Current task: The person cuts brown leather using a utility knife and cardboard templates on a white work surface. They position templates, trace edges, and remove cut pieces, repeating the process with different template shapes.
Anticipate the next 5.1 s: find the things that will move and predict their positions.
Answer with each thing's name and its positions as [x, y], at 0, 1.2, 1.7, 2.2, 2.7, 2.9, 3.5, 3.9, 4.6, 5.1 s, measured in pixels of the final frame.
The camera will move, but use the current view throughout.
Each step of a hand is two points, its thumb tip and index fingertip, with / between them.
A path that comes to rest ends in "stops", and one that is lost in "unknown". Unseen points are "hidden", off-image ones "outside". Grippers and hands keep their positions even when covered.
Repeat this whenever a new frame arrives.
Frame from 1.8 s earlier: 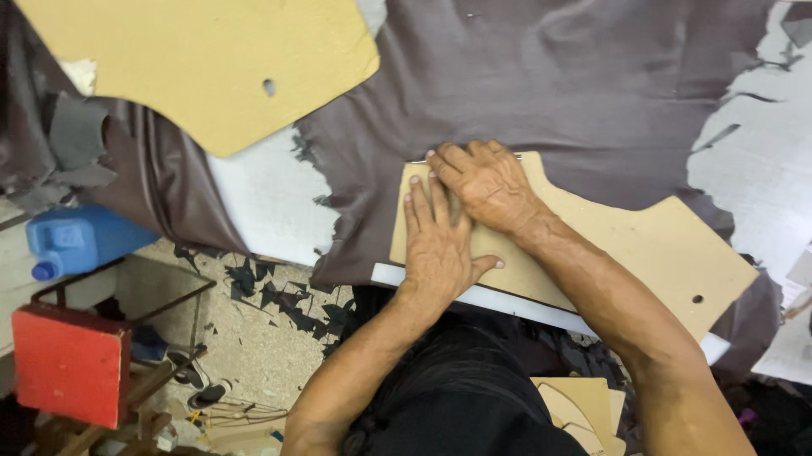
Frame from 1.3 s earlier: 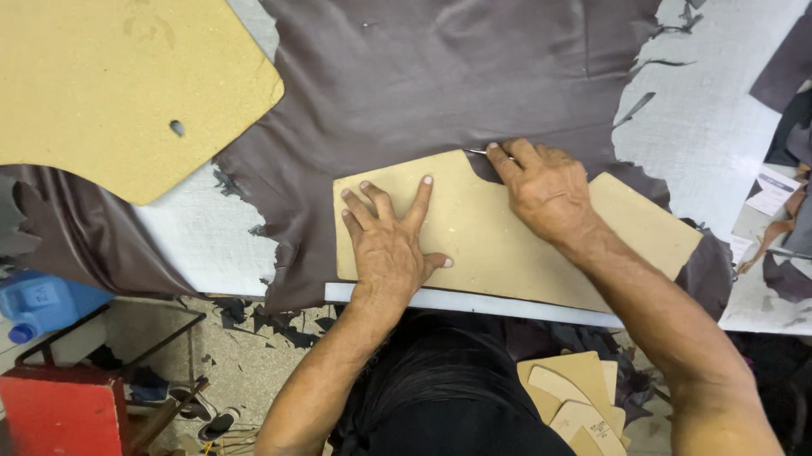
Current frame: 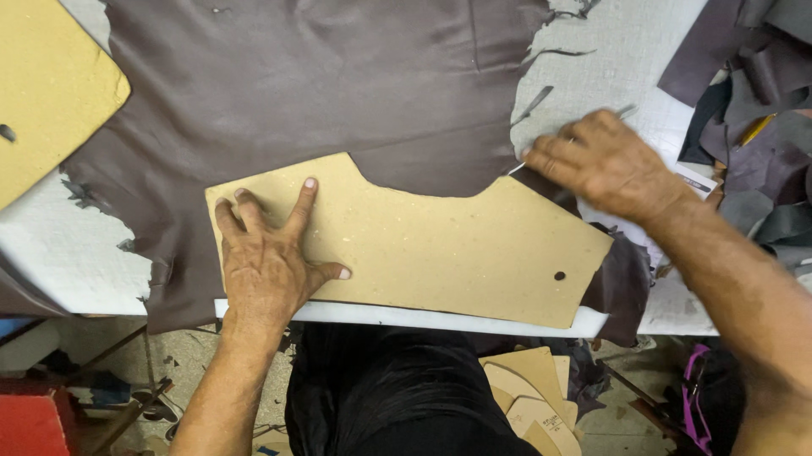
metal utility knife: [520, 167] [540, 159] [660, 233] [602, 232] [567, 319] [655, 285] outside [462, 307] [239, 221] [256, 308]
long ragged brown leather offcut: hidden hidden hidden [758, 339] [758, 339] [758, 339] [706, 243] [654, 242] stops
left hand: [349, 278]/[311, 186] [543, 274]/[547, 194] [539, 269]/[552, 202] [565, 289]/[598, 224] [566, 286]/[600, 220] [566, 286]/[596, 219] [511, 287]/[543, 246] [313, 207]/[330, 201] [305, 157]/[339, 164] [310, 168]/[336, 169]
right hand: [563, 162]/[525, 150] [554, 189]/[557, 157] [672, 262]/[673, 247] [596, 248]/[609, 231] [572, 336]/[575, 319] [626, 294]/[643, 286] [780, 230]/[799, 215] [466, 321]/[478, 295] [232, 216]/[236, 203] [268, 325]/[265, 303]

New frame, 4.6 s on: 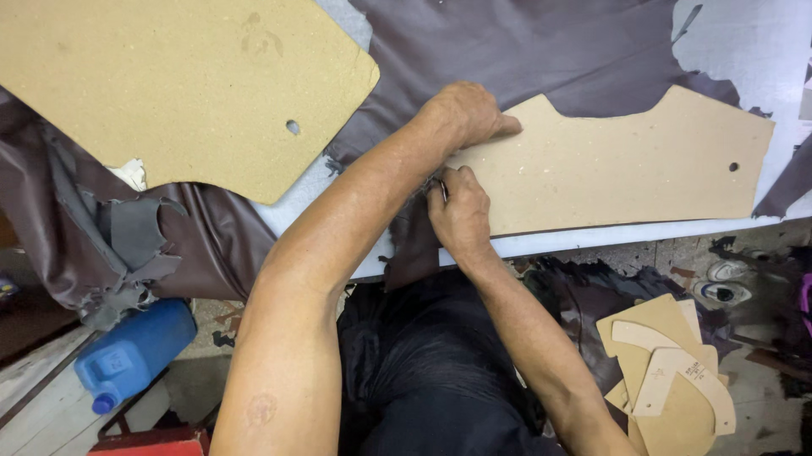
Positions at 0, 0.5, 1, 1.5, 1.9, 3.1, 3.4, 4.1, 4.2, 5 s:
metal utility knife: [443, 190] [462, 270] [463, 229] [740, 217] [752, 188] [736, 237] [725, 170] [568, 109] [539, 93] [662, 129]
large brown leather hide: [520, 51] [520, 51] [520, 51] [520, 51] [520, 51] [520, 51] [520, 51] [536, 34] [512, 34] [486, 24]
cut brown leather panel: hidden hidden hidden hidden hidden [551, 162] [563, 165] [584, 188] [570, 185] [492, 185]
left hand: [483, 132]/[508, 135] [486, 141]/[506, 140] [460, 183]/[512, 155] [468, 183]/[520, 153] [484, 206]/[521, 136] [487, 148]/[472, 141] [465, 149]/[454, 148] [543, 139]/[525, 131] [532, 141]/[513, 143] [394, 131]/[379, 90]
right hand: [438, 186]/[440, 174] [475, 284]/[472, 262] [488, 250]/[469, 227] [757, 230]/[738, 208] [747, 194]/[775, 175] [729, 228]/[736, 227] [710, 176]/[717, 185] [580, 110]/[584, 97] [544, 79]/[561, 81] [630, 142]/[655, 145]

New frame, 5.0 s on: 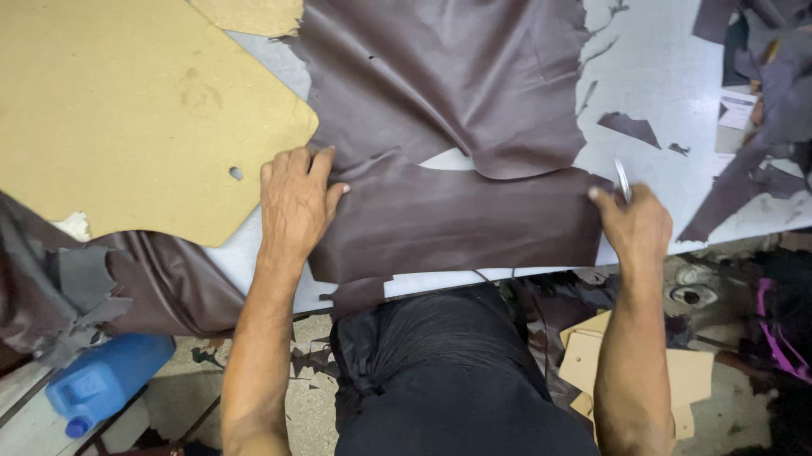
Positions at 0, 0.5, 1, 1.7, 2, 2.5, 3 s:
metal utility knife: [623, 181] [653, 231] [558, 223] outside [678, 62] [661, 236] [622, 247]
large brown leather hide: [444, 82] [425, 92] [452, 77] stops
cut brown leather panel: [463, 222] [518, 213] [477, 229] outside outside stops
long ragged brown leather offcut: [736, 184] [736, 184] [736, 184] [736, 184] [736, 184] [736, 184] [679, 187]
left hand: [351, 183]/[336, 146] [321, 199]/[322, 189] [420, 226]/[411, 199] [416, 210]/[418, 192] [410, 216]/[408, 202] [407, 218]/[406, 207] [506, 261]/[497, 240]
right hand: [592, 192]/[618, 195] [627, 228]/[639, 226] [526, 223]/[554, 219] outside outside [669, 232]/[685, 217] [624, 251]/[621, 237]

